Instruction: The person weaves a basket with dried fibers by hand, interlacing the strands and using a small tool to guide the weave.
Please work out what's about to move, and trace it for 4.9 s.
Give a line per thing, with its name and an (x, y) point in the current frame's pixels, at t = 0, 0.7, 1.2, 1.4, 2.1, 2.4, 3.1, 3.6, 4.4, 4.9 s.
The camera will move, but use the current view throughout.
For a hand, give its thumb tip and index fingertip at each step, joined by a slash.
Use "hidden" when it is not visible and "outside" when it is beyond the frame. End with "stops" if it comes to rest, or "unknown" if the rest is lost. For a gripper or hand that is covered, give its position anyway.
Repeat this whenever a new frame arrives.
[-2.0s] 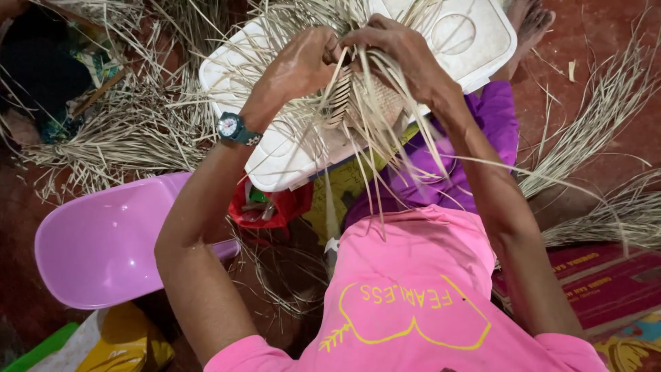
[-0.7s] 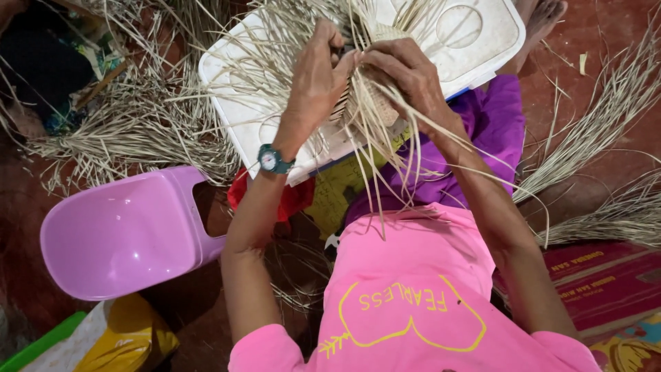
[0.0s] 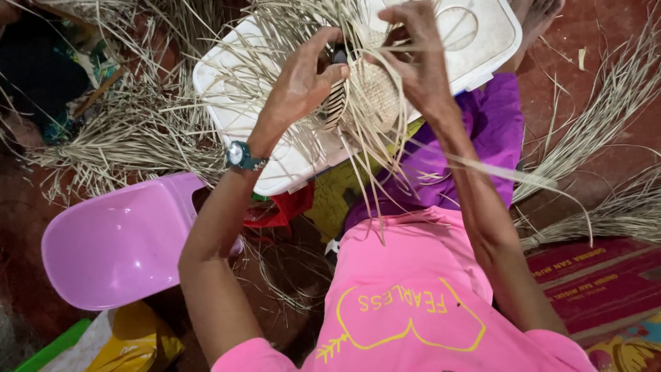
left hand: (352, 66)/(347, 44) (349, 63)/(354, 37) (348, 67)/(359, 46) (353, 66)/(358, 65) (352, 64)/(356, 46) (350, 58)/(337, 48) (349, 63)/(335, 52) (351, 62)/(337, 53) (353, 65)/(356, 62) (349, 59)/(345, 49)
right hand: (363, 52)/(378, 17) (360, 36)/(370, 35) (377, 89)/(388, 12) (365, 70)/(367, 48) (361, 65)/(359, 38) (366, 61)/(364, 41) (368, 55)/(353, 26) (342, 49)/(343, 53) (359, 53)/(369, 36) (362, 67)/(365, 55)

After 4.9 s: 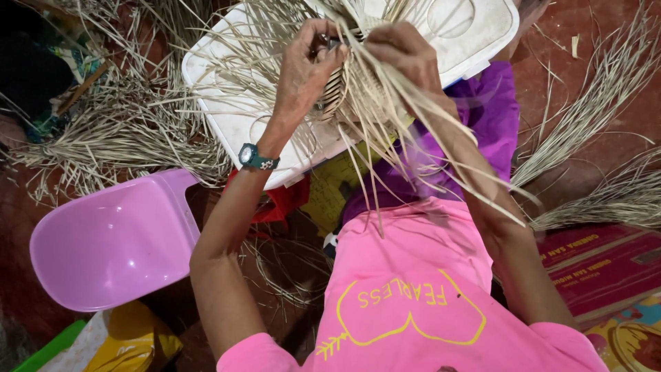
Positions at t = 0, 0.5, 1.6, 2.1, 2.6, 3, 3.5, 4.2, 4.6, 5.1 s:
left hand: (344, 47)/(339, 37) (339, 46)/(337, 40) (362, 53)/(337, 0) (359, 50)/(351, 27) (351, 44)/(344, 25) (361, 54)/(343, 40) (358, 49)/(343, 30) (356, 39)/(343, 24) (349, 46)/(321, 25) (354, 50)/(328, 43)
right hand: (357, 56)/(360, 43) (353, 49)/(359, 45) (375, 42)/(375, 20) (385, 54)/(372, 32) (367, 58)/(356, 38) (351, 28)/(358, 37) (358, 15)/(357, 17) (363, 32)/(367, 44) (389, 98)/(376, 92) (341, 38)/(333, 55)

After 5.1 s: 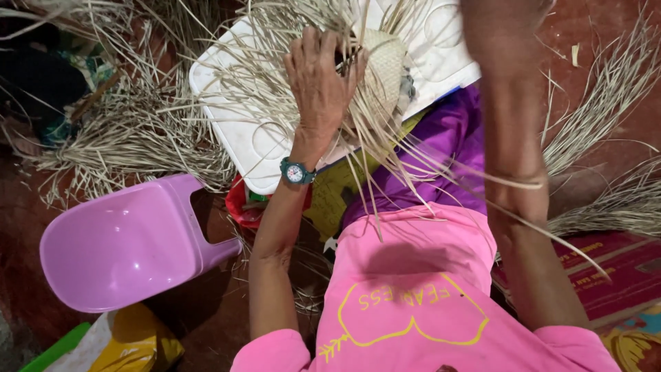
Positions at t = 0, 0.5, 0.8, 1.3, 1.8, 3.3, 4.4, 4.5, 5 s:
partly woven dried-fiber basket: (366, 76) (363, 78) (363, 78) (365, 80) (369, 75) (358, 93) (361, 85) (361, 85) (360, 78)
left hand: (361, 51)/(336, 44) (352, 58)/(344, 46) (356, 58)/(348, 32) (347, 55)/(341, 39) (357, 53)/(349, 46) (351, 85)/(326, 55) (351, 62)/(320, 45) (354, 57)/(320, 47) (339, 87)/(335, 75)
right hand: (348, 37)/(340, 54) (383, 55)/(389, 2) (368, 49)/(362, 36) (365, 41)/(374, 37) (363, 35)/(363, 42) (357, 89)/(356, 91) (367, 82)/(364, 69) (374, 88)/(365, 76) (370, 94)/(362, 73)

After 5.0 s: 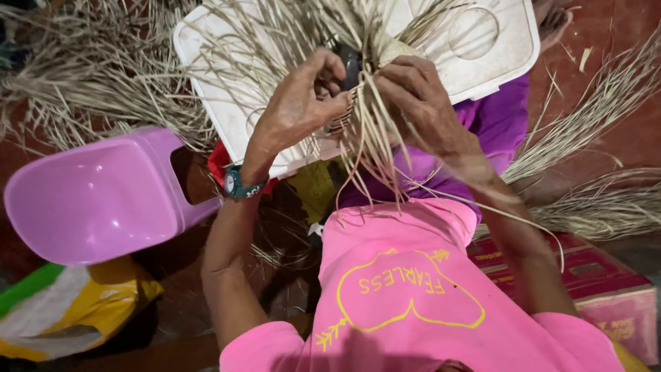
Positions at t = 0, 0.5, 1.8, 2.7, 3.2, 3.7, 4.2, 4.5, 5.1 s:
partly woven dried-fiber basket: (372, 87) (351, 99) (353, 106) (368, 113) (365, 116) (373, 108) (371, 110) (373, 103) (375, 117)
left hand: (345, 98)/(342, 82) (273, 107)/(282, 102) (369, 119)/(338, 88) (359, 96)/(346, 118) (356, 91)/(346, 118) (354, 80)/(333, 113) (353, 79)/(333, 117) (347, 79)/(333, 116) (357, 85)/(338, 119)
right hand: (379, 101)/(375, 79) (370, 103)/(366, 82) (379, 22)/(352, 41) (372, 154)/(399, 71) (359, 95)/(409, 33) (381, 133)/(388, 60) (368, 58)/(393, 59) (391, 135)/(401, 60) (370, 90)/(400, 65)

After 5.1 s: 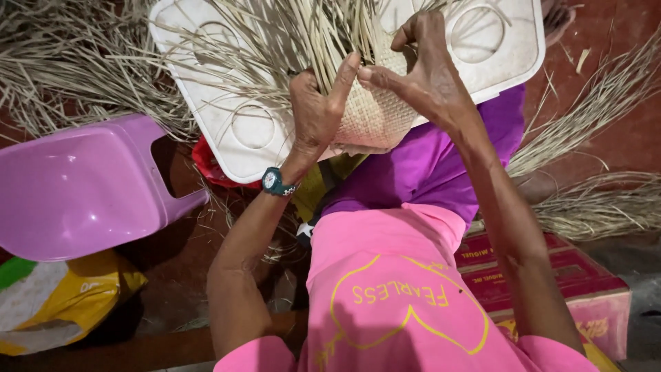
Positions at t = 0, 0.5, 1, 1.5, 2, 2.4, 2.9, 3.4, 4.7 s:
partly woven dried-fiber basket: (370, 99) (369, 98) (371, 87) (370, 92) (386, 90) (399, 80) (405, 76) (404, 75) (437, 70)
left hand: (351, 62)/(329, 101) (356, 70)/(359, 79) (350, 64)/(331, 79) (350, 74)/(335, 108) (371, 72)/(343, 106) (375, 66)/(352, 104) (373, 60)/(357, 97) (344, 102)/(303, 57) (353, 75)/(363, 31)
right hand: (366, 69)/(400, 41) (366, 87)/(392, 45) (356, 146)/(402, 56) (348, 118)/(389, 49) (412, 64)/(425, 29) (408, 125)/(422, 40) (414, 68)/(425, 32) (522, 55)/(469, 42) (479, 111)/(510, 21)

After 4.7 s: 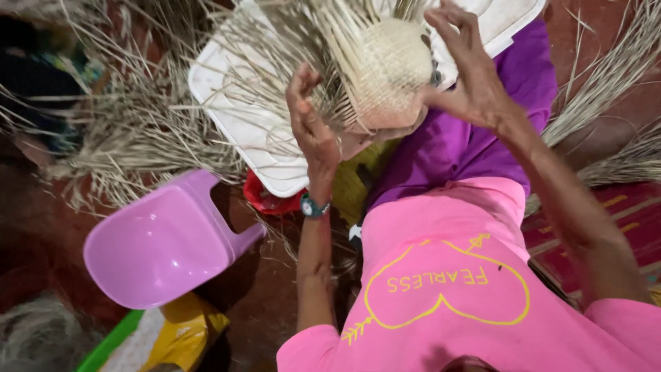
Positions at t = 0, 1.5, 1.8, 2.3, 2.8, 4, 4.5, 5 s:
partly woven dried-fiber basket: (378, 76) (390, 68) (390, 67) (391, 69) (390, 68) (387, 56) (393, 61) (392, 62)
left hand: (309, 102)/(313, 68) (342, 87)/(346, 101) (344, 91)/(349, 102) (346, 91)/(351, 101) (346, 90)/(348, 105) (348, 85)/(351, 97) stops
right hand: (422, 97)/(424, 20) (409, 92)/(417, 40) (406, 89)/(419, 43) (401, 74)/(420, 38) (382, 46)/(401, 19) (373, 80)/(393, 49) (390, 93)/(399, 96) (388, 96)/(399, 102)

